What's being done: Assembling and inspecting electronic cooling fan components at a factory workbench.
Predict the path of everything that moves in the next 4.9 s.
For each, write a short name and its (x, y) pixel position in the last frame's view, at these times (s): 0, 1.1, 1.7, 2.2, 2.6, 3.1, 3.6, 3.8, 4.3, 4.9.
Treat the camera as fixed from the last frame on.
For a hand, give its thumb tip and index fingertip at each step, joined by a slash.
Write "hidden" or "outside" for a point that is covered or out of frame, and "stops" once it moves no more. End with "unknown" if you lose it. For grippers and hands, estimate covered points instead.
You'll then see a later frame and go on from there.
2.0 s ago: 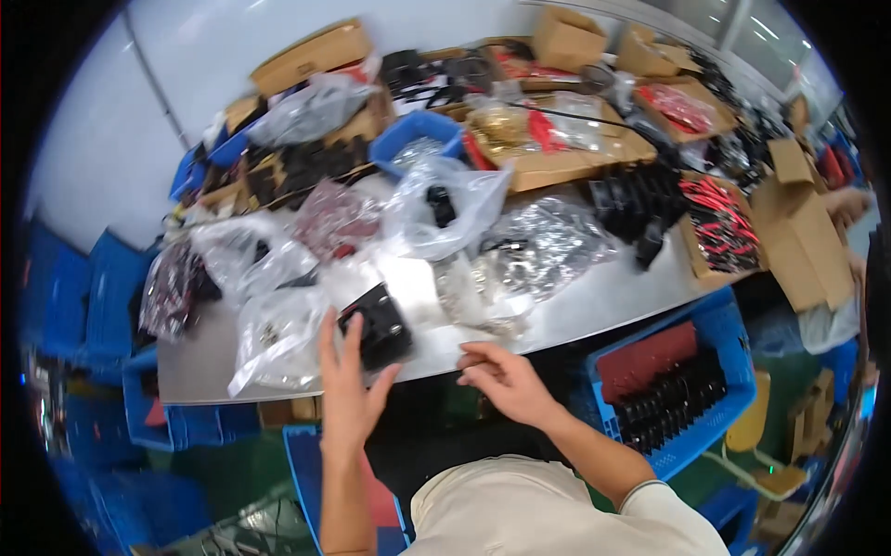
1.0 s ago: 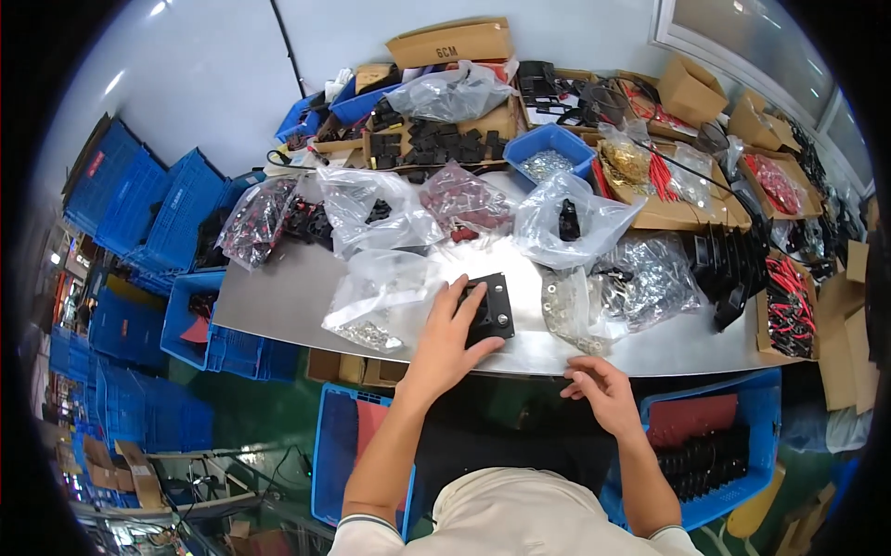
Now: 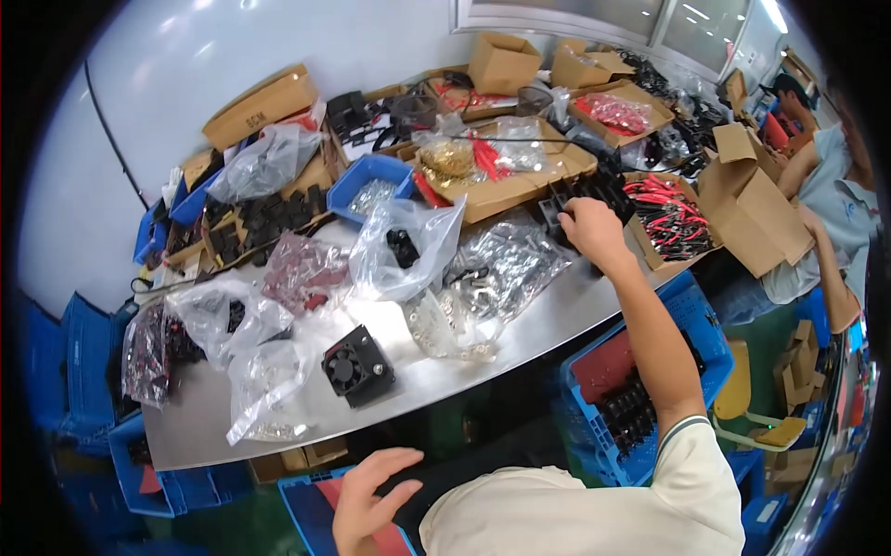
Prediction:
clear plastic bag of black rings: (230, 316) (219, 306) (237, 314) (236, 292) (240, 296) (242, 308) stops
left hand: (417, 486)/(417, 456) (241, 336)/(233, 334) (224, 327)/(225, 328) (231, 326)/(224, 317) (242, 324)/(237, 309) (88, 422)/(65, 377) outside/(145, 548) outside outside/(467, 547) (471, 489)/(470, 482)
right hand: (565, 219)/(573, 214) (243, 318)/(236, 321) (259, 322)/(263, 323) (252, 322)/(248, 315) (260, 323)/(254, 318) (396, 250)/(375, 222) (596, 253)/(599, 233) (565, 218)/(571, 197) (579, 263)/(577, 245) (441, 405)/(435, 394)

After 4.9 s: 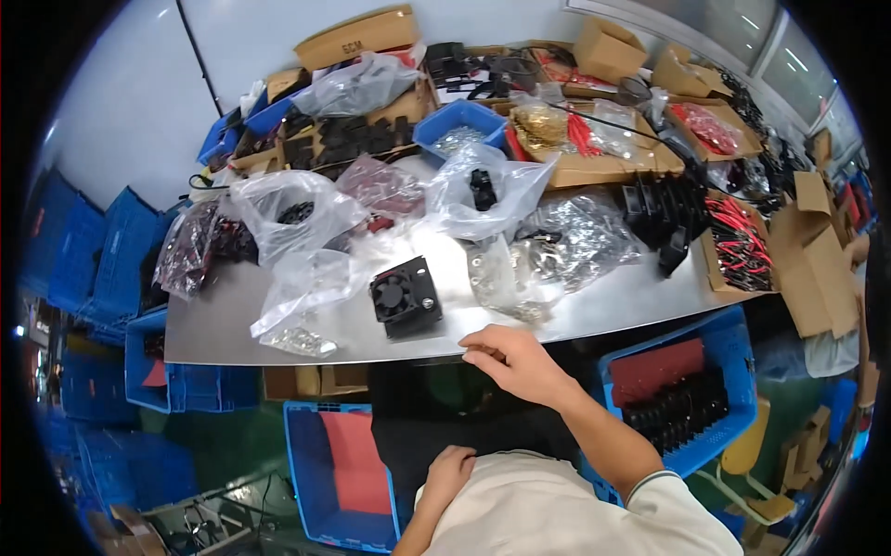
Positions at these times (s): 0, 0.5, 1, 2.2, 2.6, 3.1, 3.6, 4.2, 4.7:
black cooling fan on mounting plate with red wire: (639, 211) (632, 203) (633, 191) (263, 225) (389, 325) (376, 395) (422, 387) (405, 394) hidden
left hand: (472, 459)/(473, 452) (482, 415)/(486, 409) (491, 401)/(499, 395) (232, 237)/(244, 216) (363, 344)/(353, 307) (357, 406)/(347, 375) (407, 394)/(397, 367) (396, 406)/(385, 373) (464, 418)/(433, 370)
right hand: (470, 360)/(466, 348) (641, 208)/(652, 202) (664, 189)/(660, 189) (396, 485)/(373, 497) (549, 312)/(539, 301) (431, 339)/(441, 271) (440, 307)/(445, 249) (454, 373)/(445, 344) (475, 375)/(466, 362)

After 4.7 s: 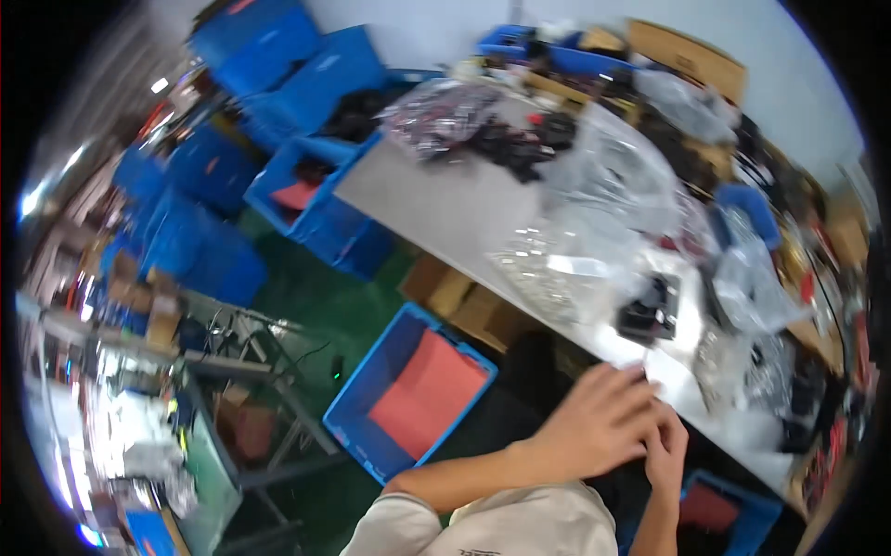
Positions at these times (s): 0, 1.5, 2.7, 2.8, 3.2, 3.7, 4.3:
black cooling fan on mounting plate with red wire: hidden (419, 377) (508, 368) (534, 381) (504, 372) (493, 369) (504, 362)
left hand: (630, 449)/(654, 400) (438, 404)/(379, 372) (523, 399)/(474, 352) (543, 408)/(499, 355) (511, 405)/(468, 357) (504, 397)/(467, 354) (515, 396)/(475, 345)
right hand: (644, 418)/(642, 401) (445, 363)/(440, 355) (524, 372)/(522, 354) (553, 381)/(551, 362) (538, 367)/(533, 353) (519, 370)/(514, 356) (532, 364)/(532, 353)

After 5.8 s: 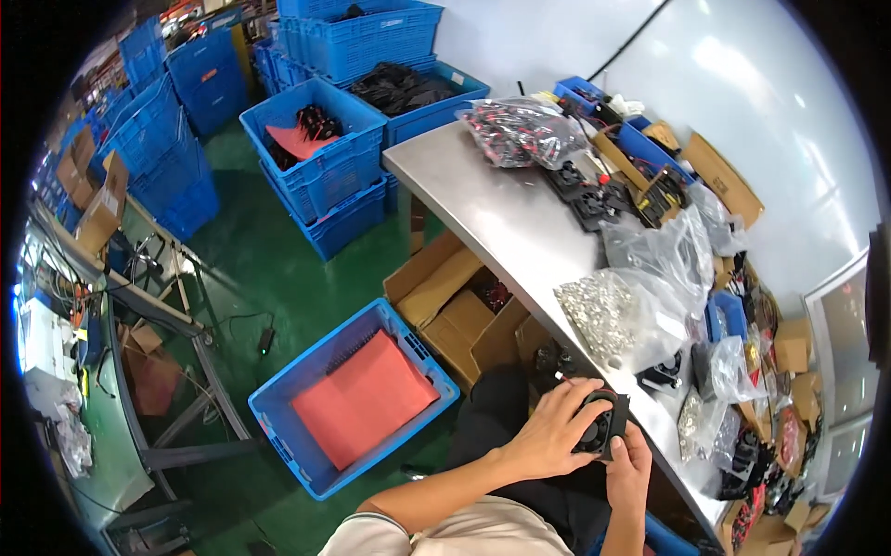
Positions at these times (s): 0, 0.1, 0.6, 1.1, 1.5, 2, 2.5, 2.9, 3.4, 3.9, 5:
black cooling fan on mounting plate with red wire: (601, 423) (613, 424) (663, 431) (718, 415) (789, 335) (721, 389) (668, 418) (661, 423) (666, 443) (663, 426) (687, 421)
black binding post with metal stud: hidden hidden hidden hidden hidden hidden hidden (704, 420) (722, 431) (749, 500) hidden
left hand: (593, 452)/(606, 401) (600, 450)/(620, 405) (651, 462)/(681, 412) (700, 438)/(726, 393) (783, 354)/(796, 303) (697, 401)/(724, 352) (643, 434)/(669, 390) (632, 441)/(663, 400) (640, 465)/(669, 428) (641, 438)/(669, 405) (805, 428)/(820, 409)
right hand: (612, 440)/(611, 419) (621, 440)/(621, 416) (654, 459)/(656, 432) (640, 467)/(640, 431) (595, 453)/(565, 435) (737, 444)/(744, 434) (702, 422)/(703, 416) (704, 423)/(710, 421) (730, 424)/(728, 420) (750, 494)/(753, 488) (779, 465)/(790, 450)

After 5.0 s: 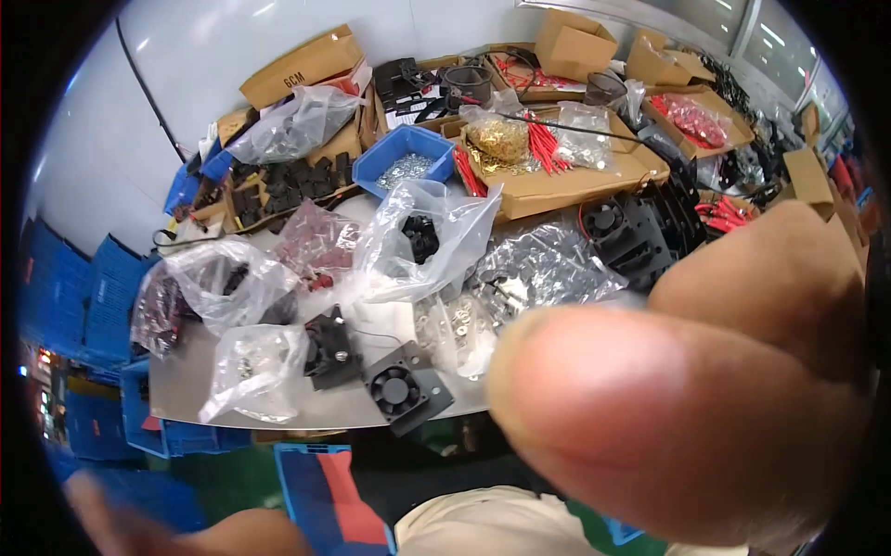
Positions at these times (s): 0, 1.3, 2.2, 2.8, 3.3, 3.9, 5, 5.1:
black cooling fan on mounting plate with red wire: (406, 388) (406, 388) (406, 388) (406, 388) (406, 388) (406, 388) (396, 406) (406, 399)
black binding post with metal stud: hidden (418, 402) (455, 382) (469, 388) (420, 415) (440, 418) hidden hidden
small black plastic ring: hidden (392, 406) (461, 508) (443, 457) (397, 414) hidden hidden hidden
left hand: (418, 303)/(385, 192) (384, 414)/(385, 399) (454, 530)/(466, 497) (440, 487)/(446, 446) (391, 425)/(392, 399) (424, 442)/(420, 407) (394, 439)/(371, 380) (397, 434)/(375, 375)
right hand: (582, 342)/(559, 306) (437, 411)/(425, 386) (469, 393)/(463, 367) (480, 402)/(476, 373) (438, 424)/(423, 404) (446, 430)/(436, 411) (653, 553)/outside (622, 527)/(598, 533)

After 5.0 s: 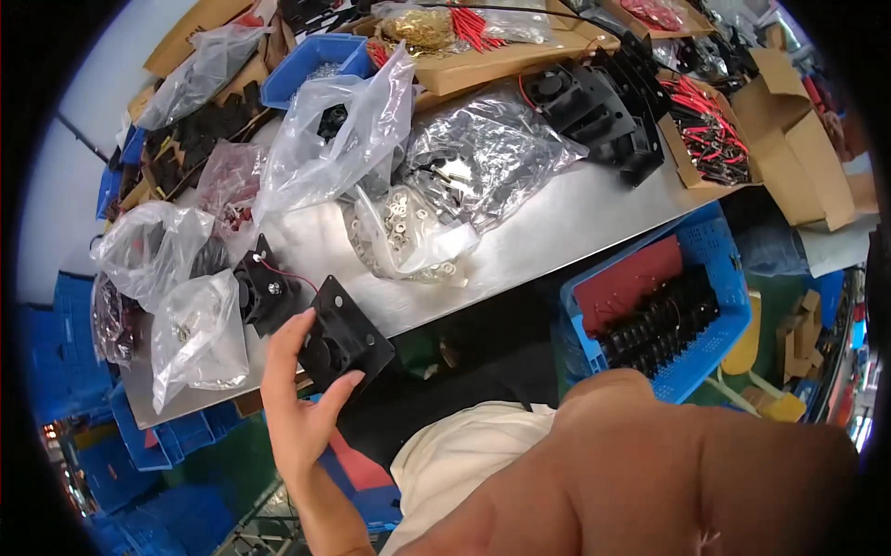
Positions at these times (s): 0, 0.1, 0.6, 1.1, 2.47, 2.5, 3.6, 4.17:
black cooling fan on mounting plate with red wire: (343, 339) (352, 328) (338, 331) (341, 321) (336, 301) (335, 303) (328, 327) (335, 314)
left hand: (353, 378)/(309, 316) (355, 371)/(312, 308) (354, 371)/(323, 313) (360, 356)/(358, 316) (395, 330)/(359, 279) (394, 329)/(356, 280) (380, 328)/(348, 290) (387, 325)/(352, 279)
right hand: outside (697, 518)/(657, 538) (421, 338)/(404, 315) (402, 322)/(385, 299) (410, 301)/(396, 290) (408, 301)/(395, 290) (194, 247)/(193, 246) (166, 255)/(167, 240)

